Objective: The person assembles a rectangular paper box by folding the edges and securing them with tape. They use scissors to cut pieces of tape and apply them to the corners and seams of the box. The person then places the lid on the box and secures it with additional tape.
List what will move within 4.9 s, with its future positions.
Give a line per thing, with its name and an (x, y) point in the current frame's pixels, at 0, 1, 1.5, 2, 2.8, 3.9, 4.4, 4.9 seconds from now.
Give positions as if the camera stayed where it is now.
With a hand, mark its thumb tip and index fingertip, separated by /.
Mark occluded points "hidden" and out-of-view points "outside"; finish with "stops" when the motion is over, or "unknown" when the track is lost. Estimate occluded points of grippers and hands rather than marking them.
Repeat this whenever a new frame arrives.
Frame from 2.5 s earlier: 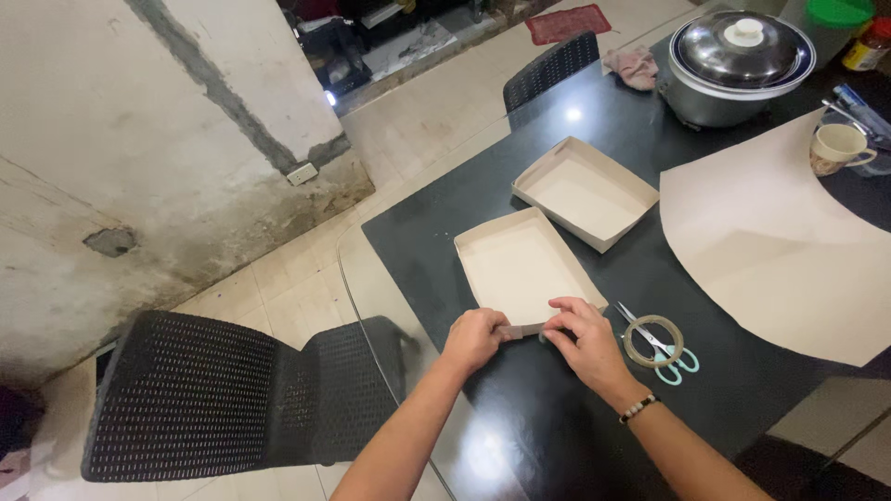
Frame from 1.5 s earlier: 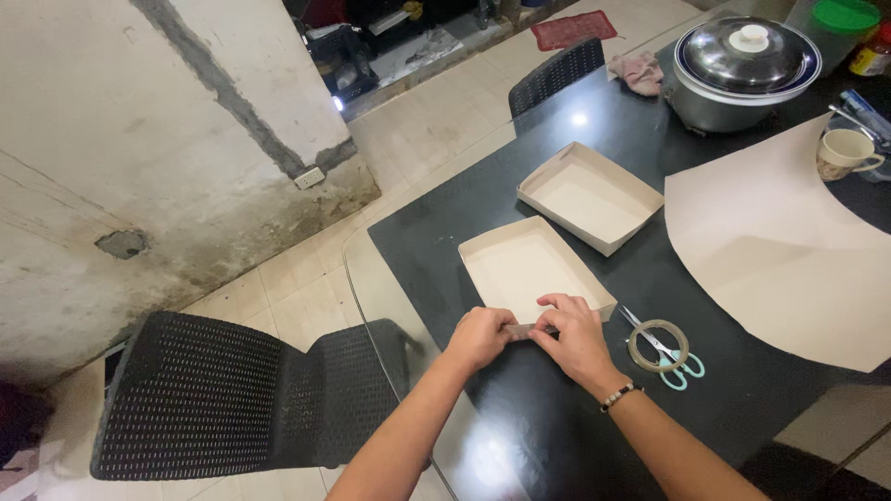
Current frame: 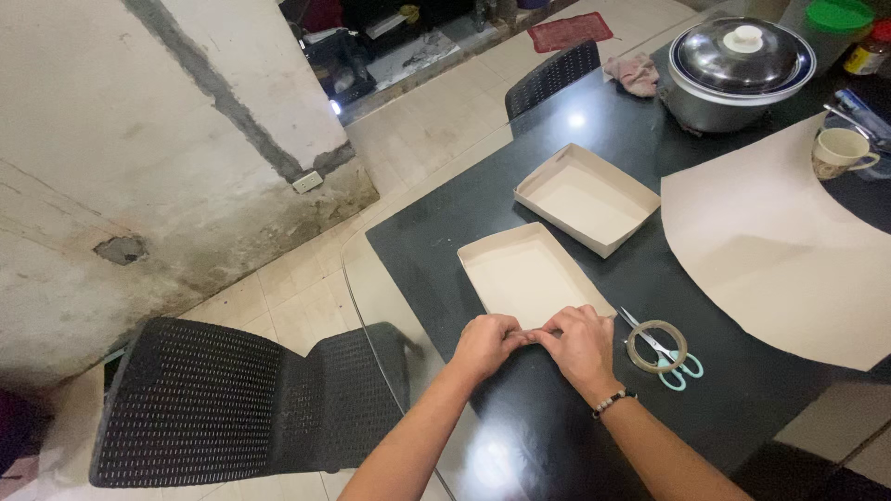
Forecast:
roll of clear tape: (656, 347) (656, 347) (658, 341) (619, 318) (596, 355) (586, 349) (559, 341) (567, 348)
mint-handled scissors: (664, 354) (664, 354) (664, 354) (664, 354) (664, 354) (669, 362) (658, 364) (633, 347)
left hand: (526, 340)/(517, 338) (516, 351)/(508, 349) (488, 345)/(503, 328) (573, 343)/(565, 320) (590, 330)/(595, 324) (580, 324)/(582, 299) (560, 315)/(564, 287) (575, 320)/(581, 292)
right hand: (531, 334)/(547, 335) (557, 345)/(561, 340) (642, 363)/(657, 346) (611, 343)/(619, 333) (620, 316)/(575, 337) (684, 386)/(684, 378) (638, 370)/(635, 346) (626, 367)/(629, 343)

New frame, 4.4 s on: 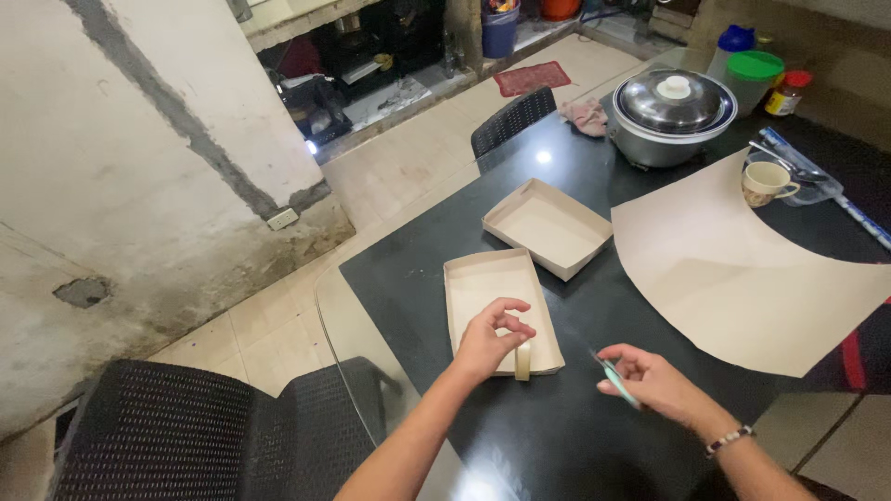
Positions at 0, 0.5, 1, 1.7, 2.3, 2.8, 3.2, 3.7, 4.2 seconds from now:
roll of clear tape: (522, 359) (529, 364) (538, 372) (553, 368) (559, 369) (549, 354) (605, 353) (602, 353) (626, 367)
mint-handled scissors: (613, 376) (587, 360) (602, 375) (620, 361) (637, 390) stops
left hand: (525, 337)/(527, 311) (538, 341)/(542, 314) (549, 349)/(557, 306) (551, 343)/(531, 292) (551, 344)/(534, 297) (533, 349)/(530, 305) (503, 346)/(487, 297) (511, 346)/(508, 310) (522, 355)/(519, 319)
right hand: (601, 386)/(598, 364) (588, 383)/(589, 360) (607, 382)/(598, 366) (610, 383)/(616, 363) (562, 345)/(557, 336) (554, 339)/(556, 334) (592, 354)/(591, 353) (594, 352)/(595, 325) (525, 322)/(522, 322)

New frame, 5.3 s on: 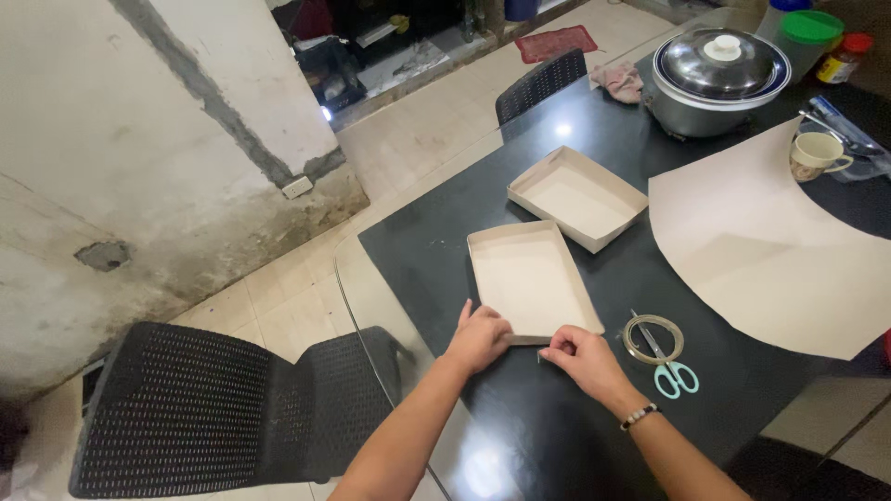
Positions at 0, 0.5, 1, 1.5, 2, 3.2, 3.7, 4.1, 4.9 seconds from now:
paper box lid: (532, 283) (557, 270) (558, 270) (549, 272) (551, 275) (549, 308) (545, 316) (544, 318) (547, 302)
left hand: (507, 341)/(508, 337) (539, 313)/(536, 301) (541, 313)/(540, 303) (552, 320)/(537, 310) (542, 324)/(539, 319) (533, 361)/(507, 317) (502, 360)/(498, 324) (502, 365)/(501, 326) (504, 313)/(490, 293)
right hand: (543, 353)/(556, 355) (557, 313)/(570, 320) (556, 312)/(569, 317) (554, 313)/(565, 317) (562, 319)/(591, 300) (602, 383)/(602, 362) (595, 373)/(609, 332) (600, 374)/(598, 331) (561, 374)/(564, 325)

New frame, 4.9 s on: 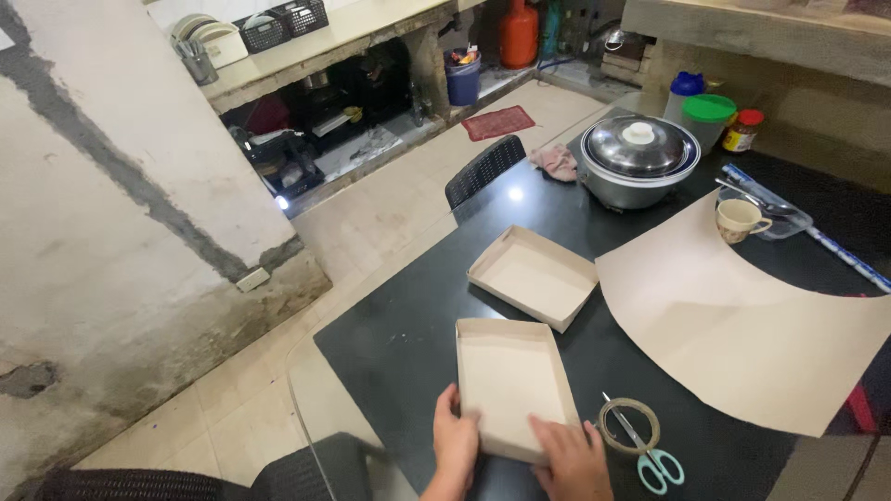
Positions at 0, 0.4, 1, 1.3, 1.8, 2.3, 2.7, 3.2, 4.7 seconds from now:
paper box lid: (514, 388) (600, 341) (620, 356) (542, 370) (518, 367) (517, 370) (516, 385) (514, 400) (508, 402)
paper box base: (533, 277) (533, 277) (492, 331) (462, 408) (505, 439) (505, 439) (505, 439) hidden hidden
left hand: (469, 409)/(454, 385) (502, 319)/(499, 295) (523, 391)/(531, 386) (516, 444)/(523, 438) (440, 359)/(440, 363) (445, 360)/(441, 361) (444, 365)/(439, 367) (439, 380)/(433, 378) (492, 407)/(464, 370)
right hand: (538, 473)/(534, 416) (638, 390)/(673, 360) (708, 403)/(702, 395) (629, 390)/(608, 391) (595, 379)/(585, 381) (584, 383)/(581, 383) (581, 403)/(577, 410) (571, 424)/(576, 429) (514, 481)/(526, 415)

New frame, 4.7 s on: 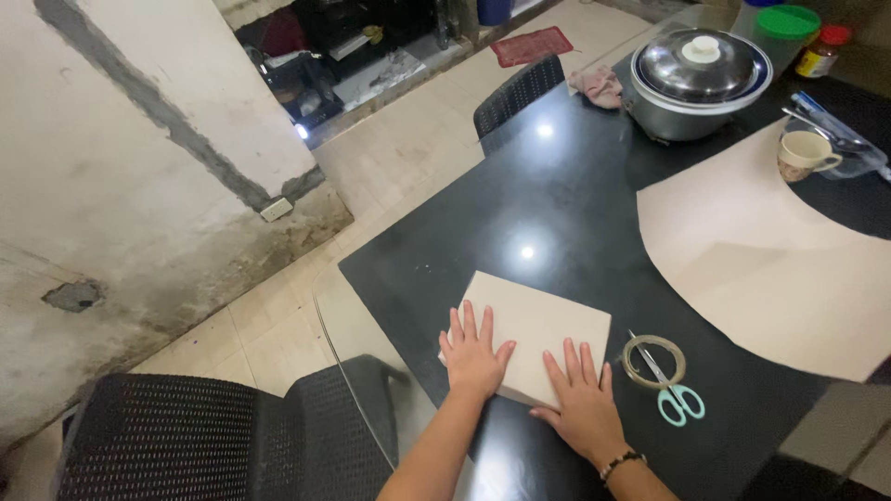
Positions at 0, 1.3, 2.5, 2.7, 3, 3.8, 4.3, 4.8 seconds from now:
paper box lid: (529, 338) (522, 351) (518, 443) stops
roll of clear tape: (653, 362) (653, 362) (653, 362) (653, 362) (653, 362) (653, 359) (619, 342) (603, 381)
left hand: (513, 343)/(486, 306) (451, 328)/(455, 346) (453, 348)/(455, 355) (454, 347)/(442, 337) (470, 361)/(475, 326) (495, 360)/(476, 323) (576, 349)/(559, 316) (587, 335)/(588, 331)
right hand: (531, 411)/(547, 351) (563, 393)/(593, 347) (575, 374)/(591, 356) (572, 376)/(594, 346) (544, 405)/(553, 361) (639, 383)/(645, 364) (620, 363)/(616, 356) (618, 361)/(584, 367)

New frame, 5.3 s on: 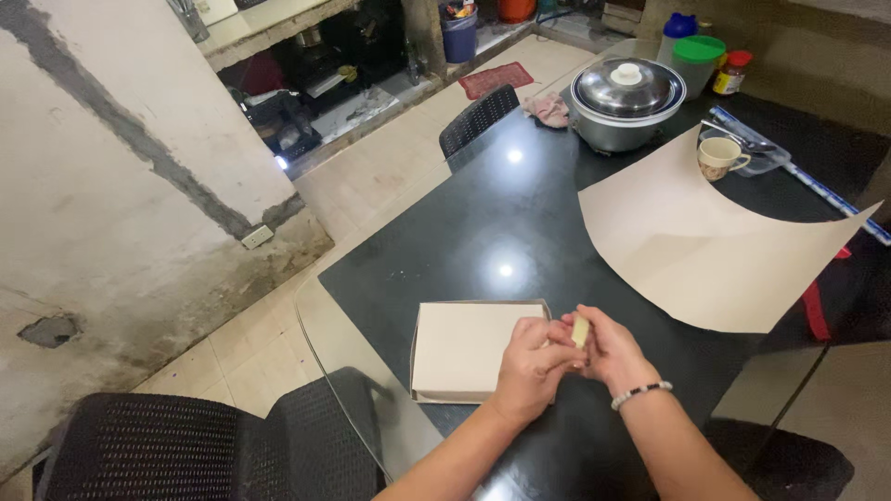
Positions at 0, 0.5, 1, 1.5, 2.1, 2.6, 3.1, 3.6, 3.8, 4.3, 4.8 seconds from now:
roll of clear tape: (579, 331) (552, 366) (545, 366) (538, 342) (554, 346) (550, 346) (544, 329) (571, 329) (583, 333) (617, 351) (615, 359)
mint-handled scissors: (595, 338) (600, 335) (615, 369) (640, 360) (626, 342) (630, 343) (632, 367) (647, 371) stops
left hand: (574, 365)/(579, 356) (554, 342)/(558, 316) (551, 343)/(555, 310) (543, 318)/(548, 288) (563, 321)/(576, 288) (562, 328)/(578, 293) (548, 312)/(535, 249) (562, 318)/(550, 260) (569, 339)/(582, 298) (519, 341)/(523, 292) (523, 367)/(530, 316)
right hand: (580, 307)/(570, 318) (591, 347)/(593, 356) (627, 390)/(629, 376) (633, 382)/(632, 358) (630, 358)/(618, 339) (631, 361)/(622, 342) (636, 390)/(638, 375) (574, 329)/(576, 307) (583, 325)/(581, 310) (594, 357)/(594, 347) (589, 357)/(595, 334)

